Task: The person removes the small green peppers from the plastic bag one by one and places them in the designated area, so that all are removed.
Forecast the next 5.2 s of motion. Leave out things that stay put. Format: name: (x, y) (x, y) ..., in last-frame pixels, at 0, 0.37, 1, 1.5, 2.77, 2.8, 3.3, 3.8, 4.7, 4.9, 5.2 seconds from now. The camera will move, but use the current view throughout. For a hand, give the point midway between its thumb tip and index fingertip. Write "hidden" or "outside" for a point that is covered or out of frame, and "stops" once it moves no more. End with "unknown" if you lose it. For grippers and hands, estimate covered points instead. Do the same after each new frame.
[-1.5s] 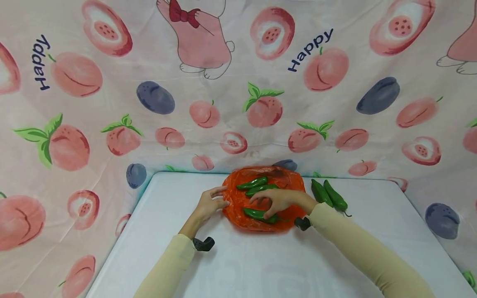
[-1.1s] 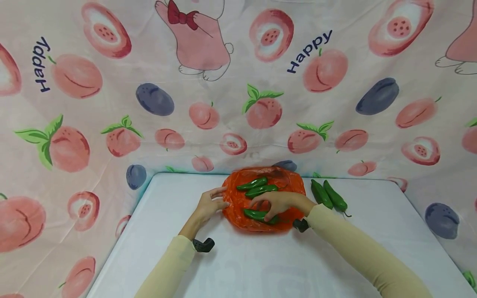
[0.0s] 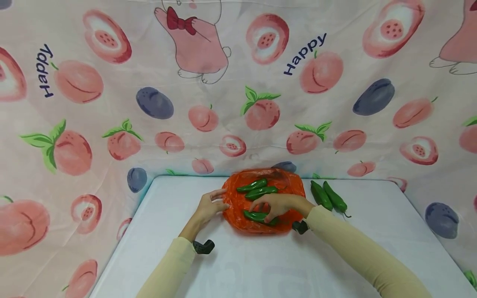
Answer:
small green pepper: (259, 217) (262, 216) (259, 198) (259, 187) (286, 179) (287, 178) (304, 178) (317, 179) (344, 186) (346, 186) (349, 187)
right hand: (259, 217) (262, 216) (261, 201) (259, 188) (285, 179) (287, 179) (303, 178) (317, 179) (342, 184) (344, 185) (347, 185)

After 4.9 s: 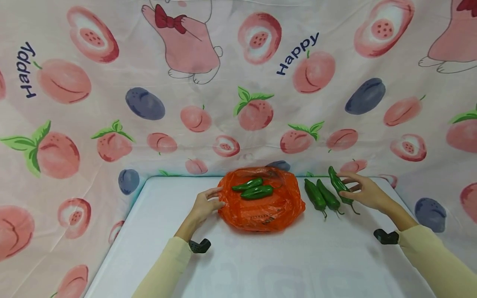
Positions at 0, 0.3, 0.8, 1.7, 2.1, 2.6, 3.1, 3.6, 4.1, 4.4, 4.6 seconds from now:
small green pepper: (339, 185) (342, 187) (343, 190) (341, 194) stops

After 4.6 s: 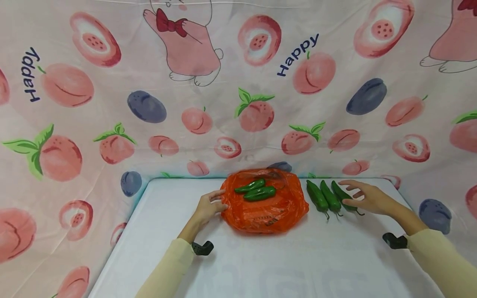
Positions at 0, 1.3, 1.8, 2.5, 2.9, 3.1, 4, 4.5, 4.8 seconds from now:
right hand: (341, 193) (324, 198) (313, 196) (283, 190) (271, 188) (268, 188) (262, 194) stops

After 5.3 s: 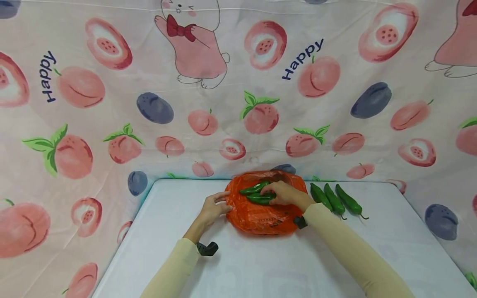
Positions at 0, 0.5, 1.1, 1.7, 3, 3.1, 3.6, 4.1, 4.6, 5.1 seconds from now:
small green pepper: (262, 199) (260, 199) (261, 199) (264, 199) (313, 216) (316, 217) (333, 229) (337, 237) stops
right hand: (266, 200) (266, 202) (266, 201) (271, 203) (316, 219) (320, 222) (335, 232) (339, 238) stops

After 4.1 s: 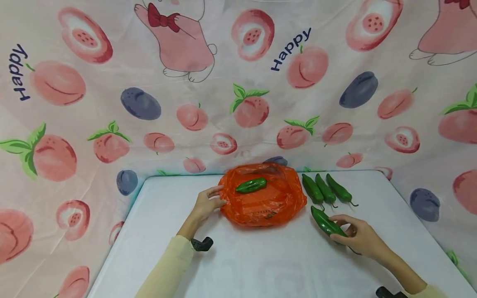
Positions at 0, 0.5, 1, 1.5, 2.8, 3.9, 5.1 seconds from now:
right hand: (330, 227) (330, 230) (328, 228) (328, 228) (329, 223) (318, 200) (275, 187)

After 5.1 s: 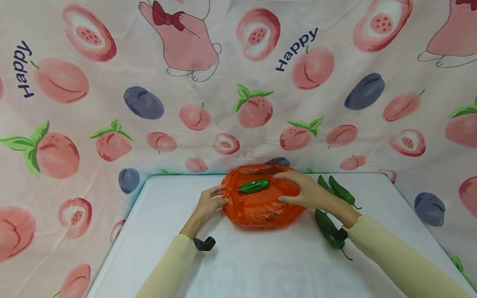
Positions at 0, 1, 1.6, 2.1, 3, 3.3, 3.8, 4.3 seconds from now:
right hand: (277, 189) (254, 188) (253, 188) (251, 188) (252, 189) stops

